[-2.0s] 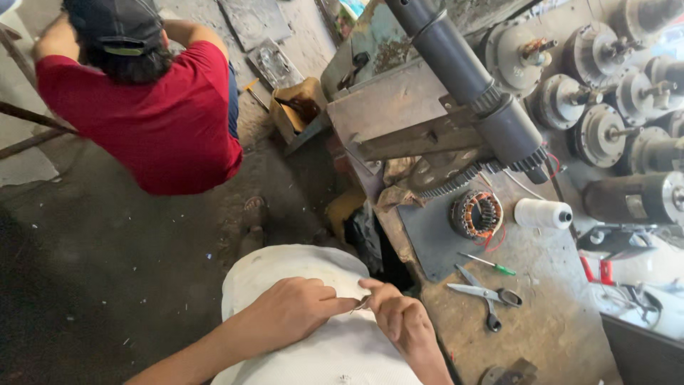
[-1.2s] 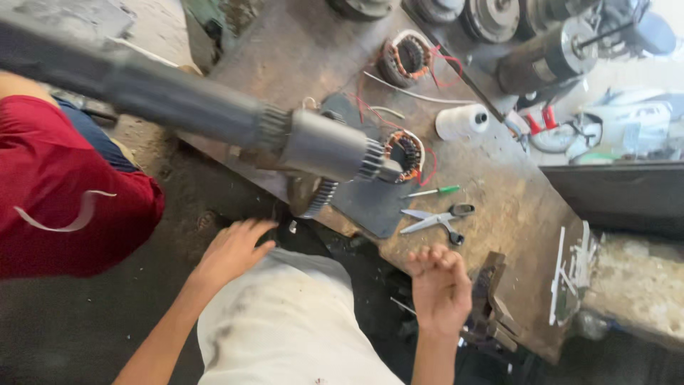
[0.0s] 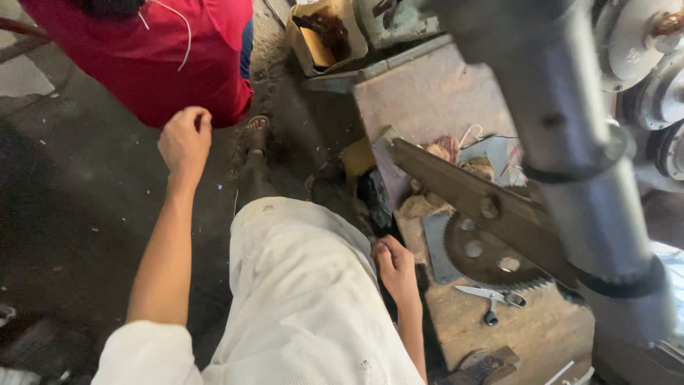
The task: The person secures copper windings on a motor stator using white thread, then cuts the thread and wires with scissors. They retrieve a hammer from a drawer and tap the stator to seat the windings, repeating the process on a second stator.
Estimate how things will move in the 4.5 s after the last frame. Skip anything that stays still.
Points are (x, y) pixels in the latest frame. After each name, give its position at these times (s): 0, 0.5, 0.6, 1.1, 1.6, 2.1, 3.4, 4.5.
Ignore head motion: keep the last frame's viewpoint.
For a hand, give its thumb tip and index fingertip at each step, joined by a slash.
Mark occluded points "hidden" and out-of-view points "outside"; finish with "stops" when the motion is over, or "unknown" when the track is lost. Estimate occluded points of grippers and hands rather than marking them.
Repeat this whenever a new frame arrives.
copper-wound stator with red and black leads: (513, 226) (513, 226) (513, 226) (513, 226) (513, 226) (513, 226) (519, 230) (505, 272)
short brown wire scrap: hidden hidden hidden hidden (363, 236) (420, 291) (488, 130) (488, 128)
left hand: (209, 110)/(207, 109) (216, 58)/(191, 45) (215, 45)/(191, 33) (292, 120)/(294, 115) (342, 232)/(334, 229) (400, 291)/(407, 289) (466, 131)/(469, 127) (514, 261)/(538, 255)
right hand: (382, 244)/(376, 251) (347, 262)/(342, 269) (345, 265)/(340, 272) (339, 246)/(330, 246) (381, 258)/(375, 272) (417, 296)/(424, 286) (506, 236)/(520, 229) (463, 276)/(552, 271)

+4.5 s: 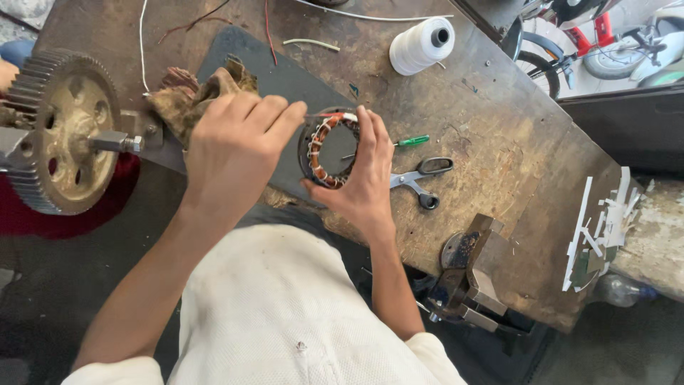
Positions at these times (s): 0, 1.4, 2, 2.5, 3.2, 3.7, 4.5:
copper-wound stator with red and black leads: (335, 150) (299, 161) stops
black-handled scissors: (411, 179) (412, 173) (440, 223) (359, 235) (378, 221) (360, 220) (358, 215)
left hand: (282, 134)/(291, 109) (357, 116)/(354, 103) (356, 124)/(354, 113) (345, 126)/(345, 110) (327, 114)/(334, 119) (360, 130)/(361, 123) (365, 145)/(367, 135)
right hand: (308, 186)/(364, 111) (431, 192)/(428, 163) (450, 253)/(459, 230) (335, 244)/(351, 237) (339, 233)/(359, 221) (338, 238)/(351, 236) (331, 226)/(347, 226)

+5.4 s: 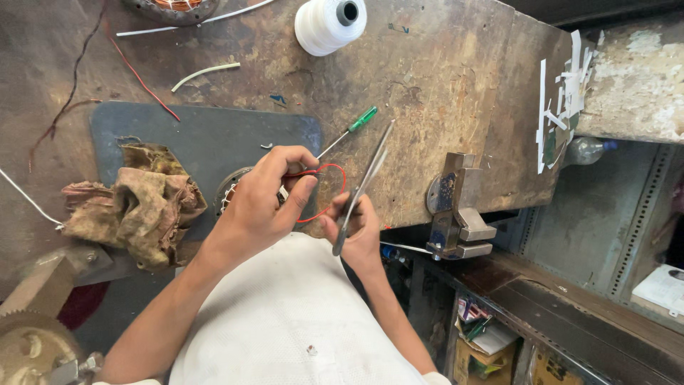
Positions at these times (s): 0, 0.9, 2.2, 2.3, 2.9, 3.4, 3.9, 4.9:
black-handled scissors: (358, 195) (353, 235) (359, 228) (356, 221) (323, 200) (327, 200) (326, 196) (359, 196)
left hand: (311, 181)/(308, 162) (298, 198)/(297, 185) (183, 158)/(178, 126) (192, 123)/(172, 101) (270, 160)/(271, 146) (273, 163)/(272, 152) (278, 168)/(275, 165) (319, 254)/(337, 239)
right hand: (319, 219)/(335, 201) (342, 261)/(353, 251) (320, 256)/(345, 222) (320, 250)/(342, 219) (311, 234)/(326, 215) (318, 228)/(334, 218) (339, 225)/(347, 218) (344, 209)/(348, 188)

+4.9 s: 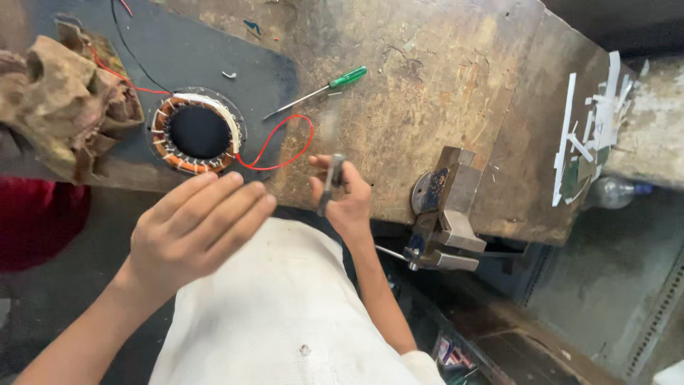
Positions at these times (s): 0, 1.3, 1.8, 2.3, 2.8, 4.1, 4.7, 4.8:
black-handled scissors: (332, 171) (270, 304) (268, 265) (272, 236) (343, 240) (309, 244) (398, 233) (405, 231)
left hand: (245, 196)/(264, 177) (301, 160)/(320, 162) (279, 180)/(305, 188) (284, 166)/(295, 176) (293, 158)/(291, 144) (284, 215)/(293, 204) (311, 197)/(311, 187) (311, 193)/(311, 182)
right hand: (313, 182)/(323, 159) (263, 360)/(232, 302) (244, 303)/(229, 227) (241, 274)/(235, 211) (283, 246)/(309, 225) (284, 254)/(310, 260) (339, 245)/(374, 223) (350, 244)/(384, 222)

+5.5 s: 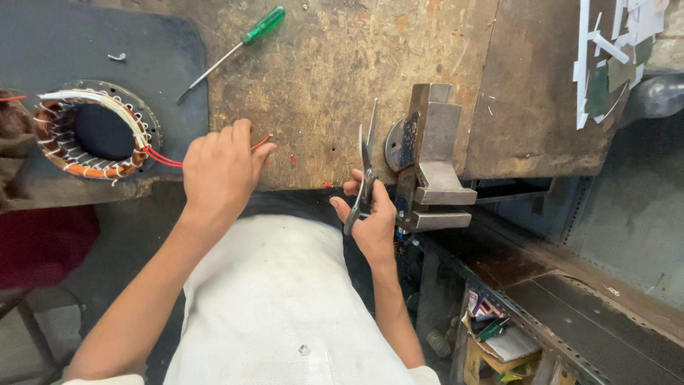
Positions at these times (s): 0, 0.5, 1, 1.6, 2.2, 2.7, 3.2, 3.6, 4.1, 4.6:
copper-wound stator with red and black leads: (97, 130) (97, 130) (97, 130) (97, 130) (97, 130) (97, 130) (97, 130) (97, 130) (125, 119) (84, 126)
black-handled scissors: (367, 176) (317, 193) (286, 193) (312, 166) (233, 78) (180, 99) stops
left hand: (271, 147)/(246, 133) (253, 156)/(255, 144) (236, 166)/(239, 153) (221, 157)/(216, 145) (254, 214)/(242, 185) unknown
right hand: (332, 202)/(356, 172) (300, 227)/(323, 209) (282, 219)/(308, 207) (298, 208)/(325, 180) (267, 96)/(264, 78) (202, 75)/(191, 63) (231, 83)/(227, 74) (157, 114)/(140, 89) (131, 108)/(118, 67) (79, 92)/(43, 61)

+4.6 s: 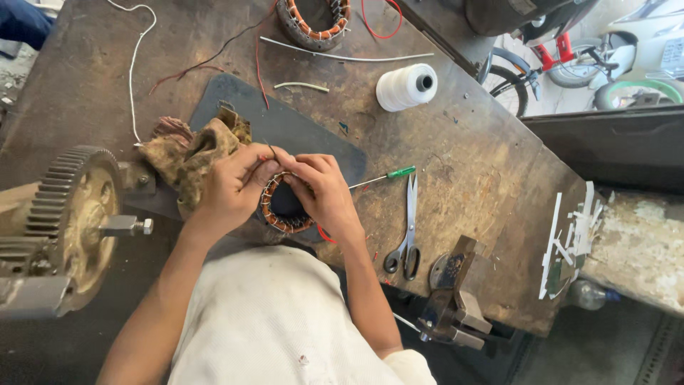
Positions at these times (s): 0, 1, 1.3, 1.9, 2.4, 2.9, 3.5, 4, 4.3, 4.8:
copper-wound stator with red and black leads: (286, 201) (289, 206) (309, 198) (294, 184) (300, 190) (303, 190) (304, 183) (297, 191) hidden hidden
left hand: (277, 165)/(281, 154) (233, 153)/(216, 127) (288, 196)/(266, 159) (285, 166)/(278, 149) (294, 169)/(297, 149) (299, 166)/(301, 157) (300, 159)/(316, 144) (270, 224)/(285, 219) (456, 330)/(467, 315) (452, 282)/(446, 278)
right hand: (293, 180)/(291, 159) (303, 202)/(315, 174) (325, 187)/(331, 164) (304, 196)/(320, 190) (308, 169)/(317, 159) (311, 167)/(319, 157) (313, 183)/(332, 177) (409, 360)/(400, 339) (508, 342)/(491, 324) (490, 343)/(482, 337)

